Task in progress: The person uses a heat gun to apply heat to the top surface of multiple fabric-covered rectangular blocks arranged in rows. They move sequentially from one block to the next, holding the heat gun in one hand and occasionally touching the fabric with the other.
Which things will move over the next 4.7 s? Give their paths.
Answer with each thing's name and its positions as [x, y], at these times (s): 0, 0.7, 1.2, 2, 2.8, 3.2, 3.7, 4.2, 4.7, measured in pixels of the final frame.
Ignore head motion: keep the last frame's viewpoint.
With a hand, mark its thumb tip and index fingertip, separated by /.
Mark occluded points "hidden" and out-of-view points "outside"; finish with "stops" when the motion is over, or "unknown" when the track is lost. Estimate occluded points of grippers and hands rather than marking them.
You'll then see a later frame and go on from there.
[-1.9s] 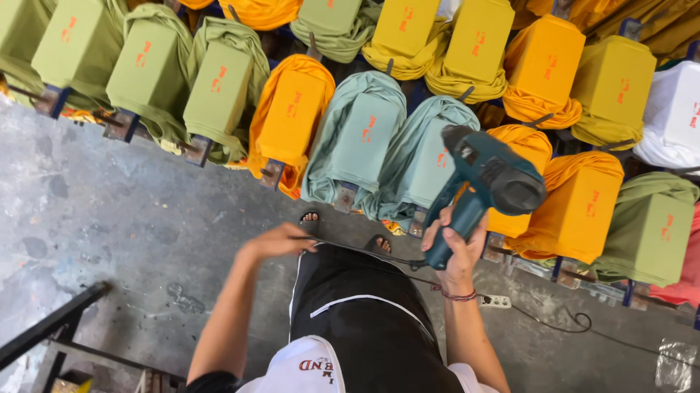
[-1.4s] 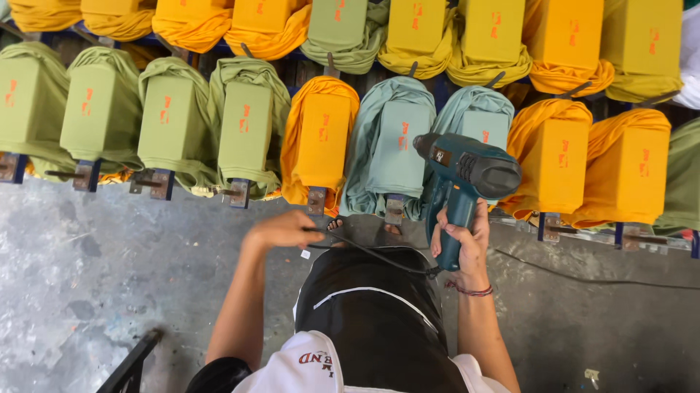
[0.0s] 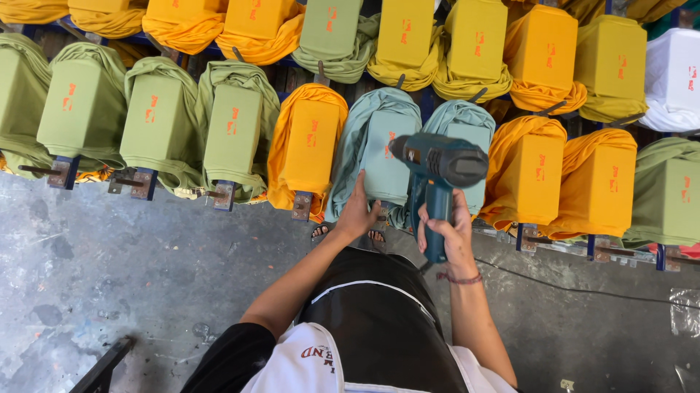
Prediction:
teal heat gun: [440, 175] [469, 166] [435, 162] [426, 154] [313, 174] [315, 166] [319, 171] stops
black power cord: [422, 270] [405, 253] [417, 257] [362, 255] [255, 257] [293, 250] [287, 263] [293, 268] [292, 269]
left hand: [377, 201]/[363, 170] [400, 181]/[386, 145] [379, 193]/[374, 169] [321, 256]/[321, 256] [174, 222]/[178, 238] [251, 244]/[254, 232] [294, 187]/[293, 164] [289, 199]/[288, 176] [287, 187]/[277, 172]
right hand: [428, 222]/[438, 191] [447, 208]/[463, 183] [423, 209]/[435, 180] [408, 209]/[419, 177] [294, 218]/[312, 196] [300, 211]/[318, 186] [308, 217]/[323, 188] [306, 219]/[321, 189] [303, 217]/[316, 189]

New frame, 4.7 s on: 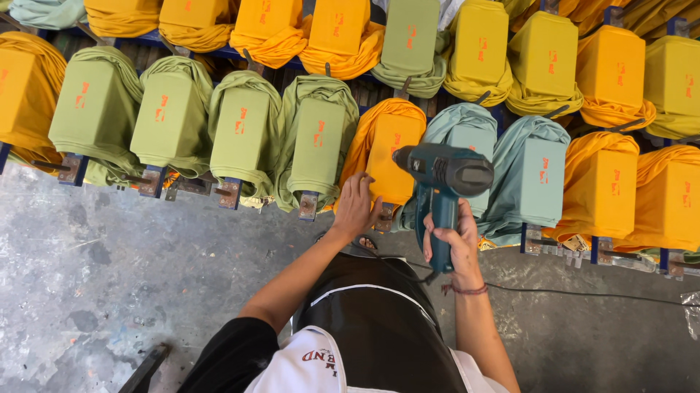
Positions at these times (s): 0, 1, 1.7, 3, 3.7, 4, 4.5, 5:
teal heat gun: [444, 183] [452, 160] [338, 147] [327, 138] [329, 148] [319, 127] [206, 126] [199, 126]
black power cord: [421, 278] [403, 251] [298, 239] [282, 222] [312, 244] [280, 219] [174, 210] [161, 221]
left hand: [381, 197]/[373, 182] [397, 184]/[380, 156] [295, 172]/[288, 146] [296, 160]/[276, 131] [278, 164]/[264, 139] [242, 154]/[236, 157] [196, 148]/[192, 132] [190, 149]/[184, 126]
right hand: [432, 227]/[441, 200] [437, 205]/[449, 177] [330, 189]/[340, 165] [315, 181]/[328, 158] [318, 193]/[329, 165] [305, 171]/[320, 147] [194, 171]/[209, 139] [181, 170]/[203, 144]

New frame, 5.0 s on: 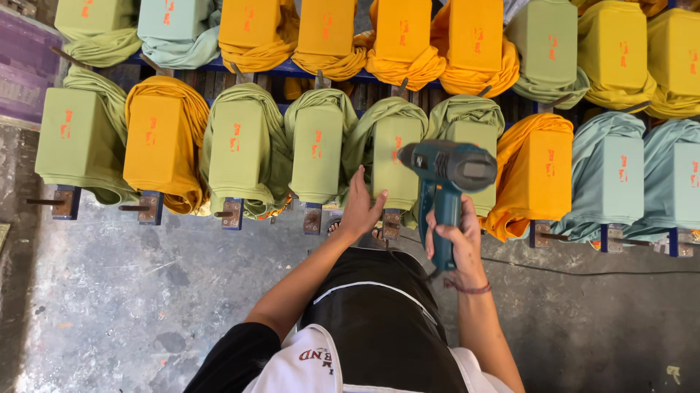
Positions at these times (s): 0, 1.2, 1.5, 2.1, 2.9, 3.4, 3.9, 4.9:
teal heat gun: [447, 179] [456, 188] [455, 171] [452, 182] [371, 178] [327, 180] [325, 178] [360, 165]
black power cord: [421, 277] [439, 289] [429, 268] [434, 280] [370, 275] [304, 281] [305, 278] [322, 260]
left hand: [386, 192]/[364, 167] [393, 214]/[366, 182] [392, 209]/[366, 185] [395, 213]/[371, 195] [355, 243]/[344, 246] [287, 199]/[291, 185] [299, 202]/[290, 172] [321, 178]/[303, 144]
right hand: [435, 226]/[447, 196] [447, 237]/[455, 206] [445, 219]/[456, 189] [444, 229]/[453, 198] [377, 227]/[381, 192] [315, 225]/[331, 195] [314, 224]/[328, 191] [345, 210]/[361, 184]

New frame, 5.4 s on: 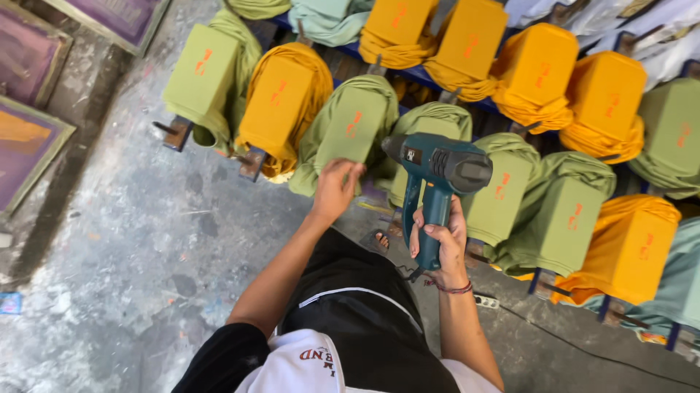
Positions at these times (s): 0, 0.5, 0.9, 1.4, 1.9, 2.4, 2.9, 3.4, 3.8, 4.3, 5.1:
teal heat gun: [439, 178] [373, 133] [361, 150] [363, 146] [339, 144] [286, 117] [234, 114] [248, 87] [242, 103] [245, 104] [248, 91]
black power cord: [410, 277] [330, 222] [318, 241] [326, 241] [328, 260] [240, 205] [157, 178] [187, 168] [192, 193] [194, 198] [199, 181]
white power strip: [486, 300] [486, 300] [486, 300] [486, 300] [486, 300] [367, 226] [315, 192] [267, 161] stops
left hand: [367, 173]/[362, 180] [326, 161]/[319, 131] [323, 158]/[311, 126] [324, 163]/[309, 144] [323, 270]/[344, 258] [206, 193]/[199, 205] [112, 159]/[85, 163] [238, 127]/[243, 99] [244, 123]/[240, 93] [241, 124]/[229, 95] [239, 131]/[240, 120]
right hand: [424, 227]/[436, 199] [349, 176]/[369, 151] [337, 192]/[359, 166] [340, 191]/[361, 162] [310, 194]/[333, 163] [247, 161]/[274, 141] [196, 157]/[228, 138] [221, 131]/[247, 108] [216, 148]/[242, 121] [220, 150]/[245, 125] [225, 137]/[249, 112]

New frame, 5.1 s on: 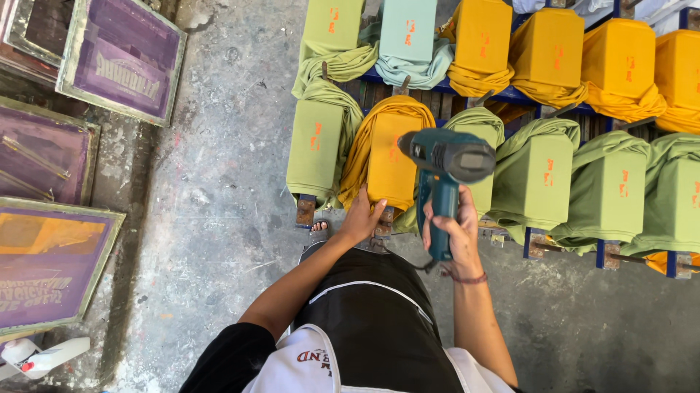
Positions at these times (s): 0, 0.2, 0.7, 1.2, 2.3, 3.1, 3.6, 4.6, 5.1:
teal heat gun: [446, 170] [450, 182] [429, 184] [340, 140] [324, 136] [324, 156] [322, 157] [324, 154] outside
black power cord: [418, 267] [432, 282] [426, 288] [323, 237] [301, 237] [308, 260] [306, 260] [303, 253] [377, 323]
left hand: [384, 197]/[367, 184] [386, 205]/[368, 188] [373, 232]/[361, 216] [299, 175]/[282, 152] [301, 195]/[283, 163] [298, 195]/[281, 163] [297, 192]/[280, 160] [292, 169]/[278, 136] [354, 313]/[351, 303]
right hand: [436, 220]/[446, 189] [443, 231]/[452, 199] [431, 235]/[434, 200] [338, 191]/[345, 161] [313, 188]/[327, 157] [315, 205]/[328, 173] [312, 207]/[324, 174] [306, 205]/[310, 173] [455, 362]/[474, 373]

